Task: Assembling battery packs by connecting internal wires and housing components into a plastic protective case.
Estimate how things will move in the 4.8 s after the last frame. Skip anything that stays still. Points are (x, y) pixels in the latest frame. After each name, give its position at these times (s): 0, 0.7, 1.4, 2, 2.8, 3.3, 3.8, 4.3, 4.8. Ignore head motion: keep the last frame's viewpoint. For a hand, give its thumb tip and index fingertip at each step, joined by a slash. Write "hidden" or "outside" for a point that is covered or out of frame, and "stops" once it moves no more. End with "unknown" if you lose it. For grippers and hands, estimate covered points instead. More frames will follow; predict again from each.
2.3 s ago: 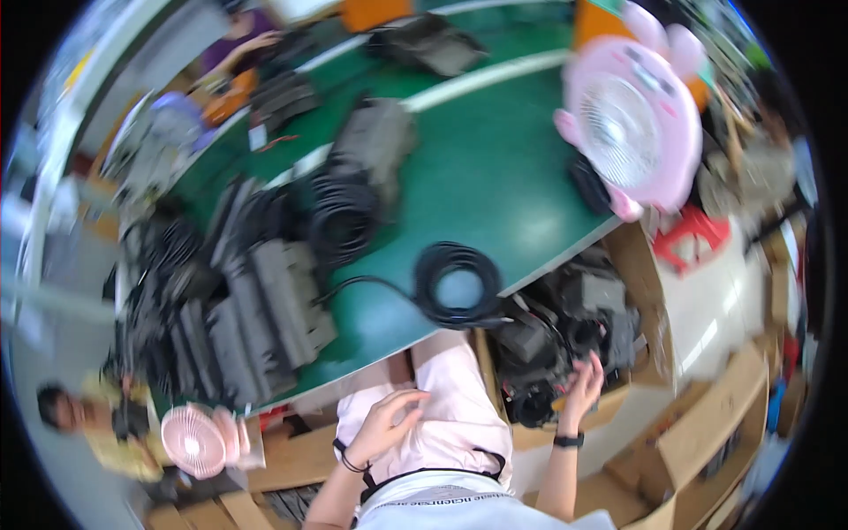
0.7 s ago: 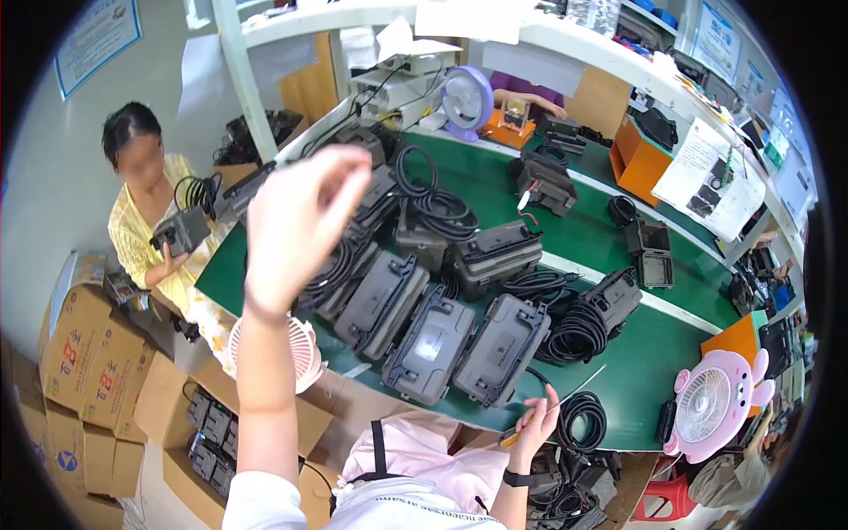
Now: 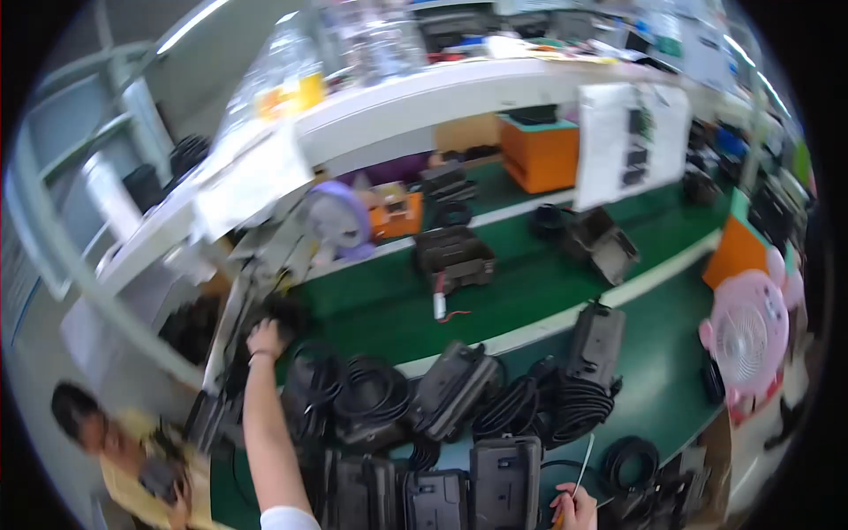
orange-handled screwdriver: (578, 484) (560, 477) (554, 484) (611, 497) (649, 527) (701, 424) (672, 410) stops
gray hinged plastic battery case: (276, 318) (285, 301) (331, 289) (653, 414) (659, 481) (628, 468) (611, 466) stops
coiled black cable: hidden hidden hidden (610, 326) (630, 466) (611, 486) (618, 498) (464, 440) (439, 420)
left hand: (280, 341)/(275, 322) (265, 306)/(263, 306) (340, 291)/(338, 275) (594, 417)/(605, 396) outside outside (605, 517)/(624, 499) (432, 478)/(419, 466) outside/(539, 529)
right hand: (565, 493)/(557, 487) (553, 484)/(546, 479) (549, 488)/(541, 482) (607, 497)/(599, 481) (685, 512)/(672, 496) (668, 457)/(680, 433) (655, 429)/(656, 406) (659, 433)/(666, 409) (661, 434)/(667, 411)

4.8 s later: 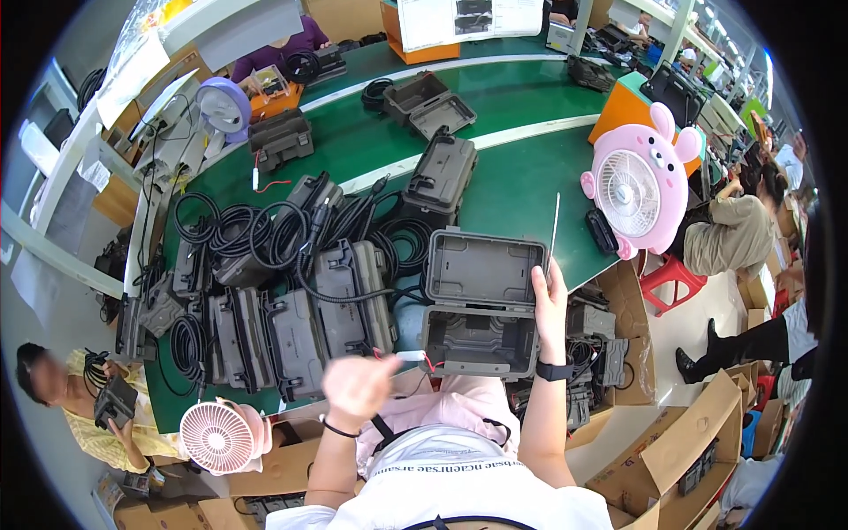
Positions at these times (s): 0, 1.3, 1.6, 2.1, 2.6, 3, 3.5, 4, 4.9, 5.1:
orange-handled screwdriver: (551, 252) (553, 252) (553, 254) (552, 252) (553, 251) (551, 251) (550, 250) (562, 279) (562, 311) (529, 338)
gray hinged plastic battery case: (484, 303) (481, 307) (481, 308) (481, 307) (481, 307) (480, 307) (481, 307) (479, 311) (473, 320) (480, 313)
left hand: (383, 367)/(392, 352) (494, 358)/(502, 328) (483, 375)/(490, 338) (427, 394)/(431, 378) (442, 379)/(450, 359) (442, 375)/(450, 351) (435, 375)/(432, 360) (434, 374)/(429, 361) (456, 346)/(404, 312) (463, 329)/(416, 313)
right hand: (535, 269)/(543, 249) (535, 272)/(545, 252) (534, 273)/(543, 253) (534, 271)/(543, 251) (535, 271)/(543, 251) (533, 272)/(540, 252) (533, 272)/(543, 251) (535, 287)/(550, 258) (518, 341)/(533, 322) (492, 362)/(524, 325)

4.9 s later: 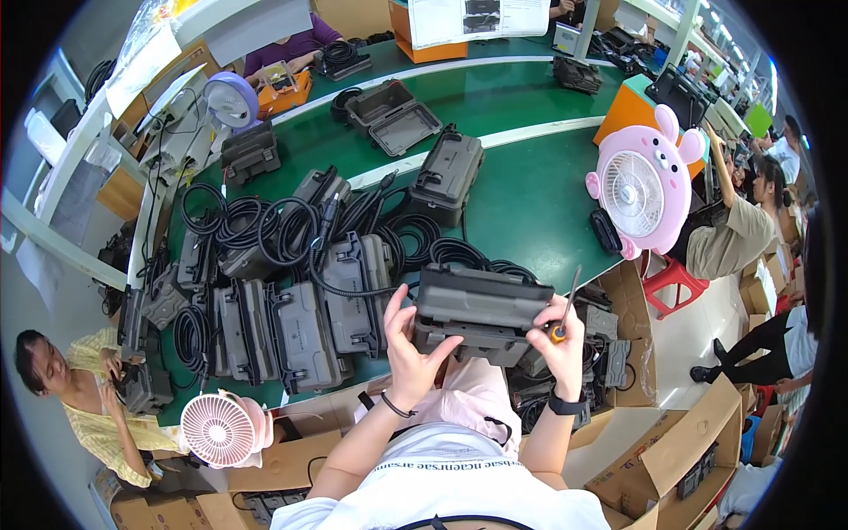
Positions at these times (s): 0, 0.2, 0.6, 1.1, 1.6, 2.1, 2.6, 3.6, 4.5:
orange-handled screwdriver: (567, 307) (534, 333) (566, 290) (551, 311) (538, 306) (558, 307) (570, 321) (514, 314) (530, 306)
gray hinged plastic battery case: (480, 314) (486, 307) (500, 274) (488, 292) (478, 299) (477, 293) (478, 295) (478, 273) (481, 285)
left hand: (462, 340)/(411, 304) (470, 323)/(423, 305) (475, 296)/(443, 278) (464, 319)/(446, 291) (462, 326)/(432, 311) (459, 321)/(428, 310) (459, 323)/(428, 312) (457, 301)/(441, 274) (454, 343)/(454, 289)
right hand: (524, 335)/(538, 317) (497, 357)/(529, 320) (520, 307)/(541, 279) (513, 316)/(534, 288) (506, 325)/(526, 289) (508, 320)/(540, 309) (512, 322)/(537, 307) (520, 322)/(535, 284) (531, 325)/(540, 283)

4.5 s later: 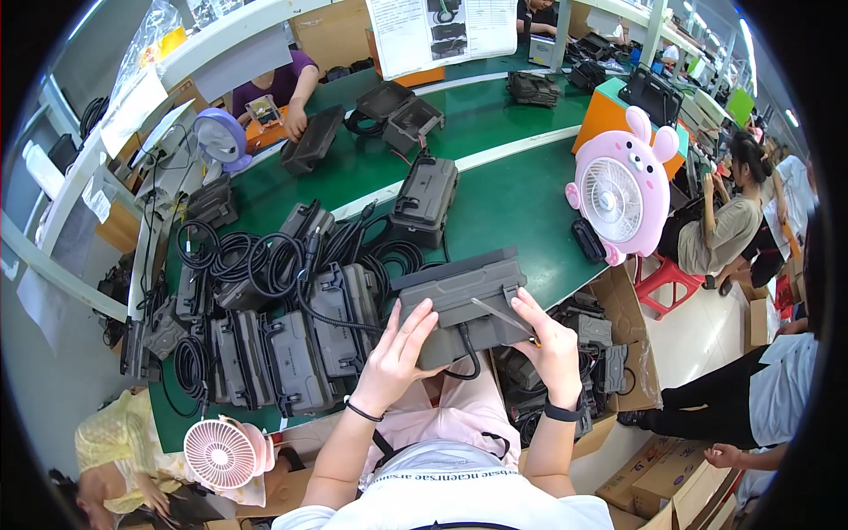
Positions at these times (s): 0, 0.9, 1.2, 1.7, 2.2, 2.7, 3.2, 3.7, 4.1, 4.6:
orange-handled screwdriver: (511, 323) (511, 315) (521, 320) (497, 354) (486, 362) (495, 358) (494, 369) (488, 386) (486, 379) (481, 380)
left hand: (440, 363)/(434, 312) (464, 327)/(457, 281) (462, 309)/(464, 269) (446, 298)/(445, 260) (446, 300)/(434, 255) (448, 298)/(424, 252) (451, 304)/(430, 257) (448, 305)/(420, 261) unknown
right hand: (515, 341)/(518, 300) (505, 333)/(508, 291) (499, 336)/(520, 293) (514, 372)/(515, 361) (509, 379)/(503, 363) (521, 382)/(512, 359) (510, 388)/(505, 371) (507, 404)/(502, 387) (502, 402)/(497, 383) (497, 397)/(492, 384)

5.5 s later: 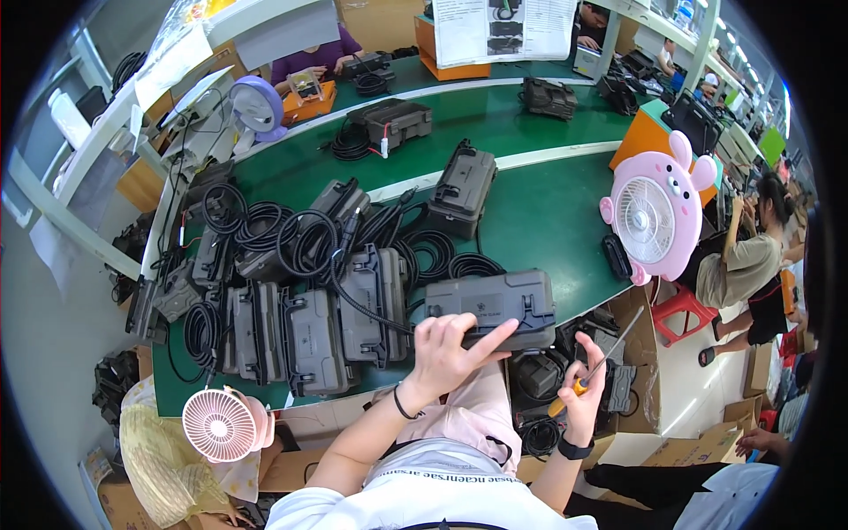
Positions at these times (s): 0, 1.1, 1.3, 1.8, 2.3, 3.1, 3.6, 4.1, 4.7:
orange-handled screwdriver: (596, 367) (572, 356) (583, 360) (565, 376) (583, 374) (541, 342) (518, 347) (522, 344) (462, 336)
gray hinged plastic battery case: (489, 313) (497, 354) (506, 349) (498, 363) (452, 368) (172, 361) (183, 353) (175, 358) (175, 358)
coiled black cable: (310, 244) (310, 244) (304, 242) (464, 333) (358, 315) (131, 370) (141, 350) (148, 354) (148, 354)
gray hinged plastic battery case: (211, 183) (211, 183) (211, 183) (211, 183) (211, 183) (211, 183) (211, 183) (211, 183) (200, 204)
left hand: (502, 350)/(513, 321) (352, 262)/(325, 223) (345, 266)/(331, 231) (451, 384)/(436, 389) (394, 403)/(374, 375) (170, 369)/(149, 360) (180, 347)/(163, 328) (172, 345)/(160, 342) (198, 215)/(191, 214)
right hand: (556, 390)/(583, 341) (512, 401)/(559, 327) (514, 399)/(573, 327) (508, 388)/(549, 339) (526, 380)/(573, 319) (516, 340)/(521, 316) (491, 345)/(494, 330) (496, 340)/(500, 332) (449, 333)/(452, 317)

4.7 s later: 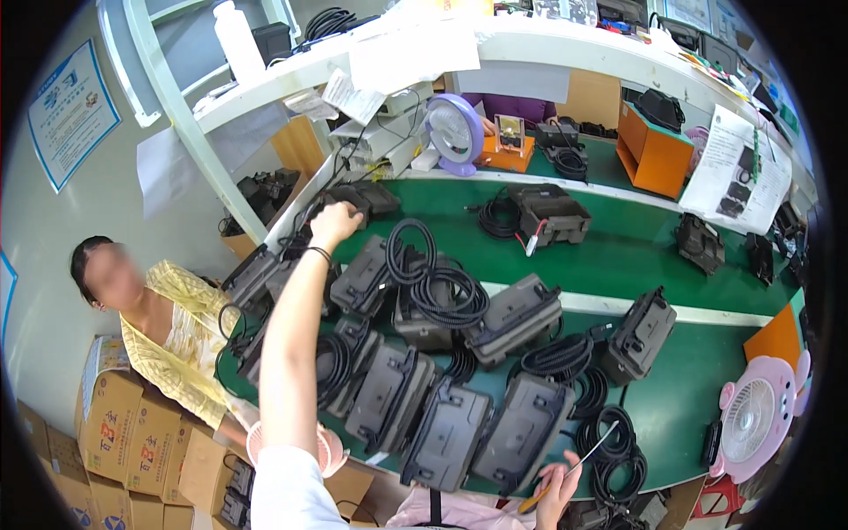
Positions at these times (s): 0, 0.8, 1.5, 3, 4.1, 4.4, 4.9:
orange-handled screwdriver: (567, 472) (575, 460) (561, 458) (580, 451) (581, 462) (577, 460) (570, 464)
gray hinged plastic battery case: (358, 201) (366, 209) (382, 193) (458, 216) (435, 220) stops
coiled black cable: (309, 233) (309, 233) (316, 229) (337, 216) (340, 207) (338, 210) (337, 216)
left hand: (358, 220)/(350, 213) (358, 216)/(352, 214) (369, 203)/(363, 201) (439, 196)/(441, 193) (337, 211)/(341, 210) (339, 216)/(342, 215) (328, 219)/(332, 218)

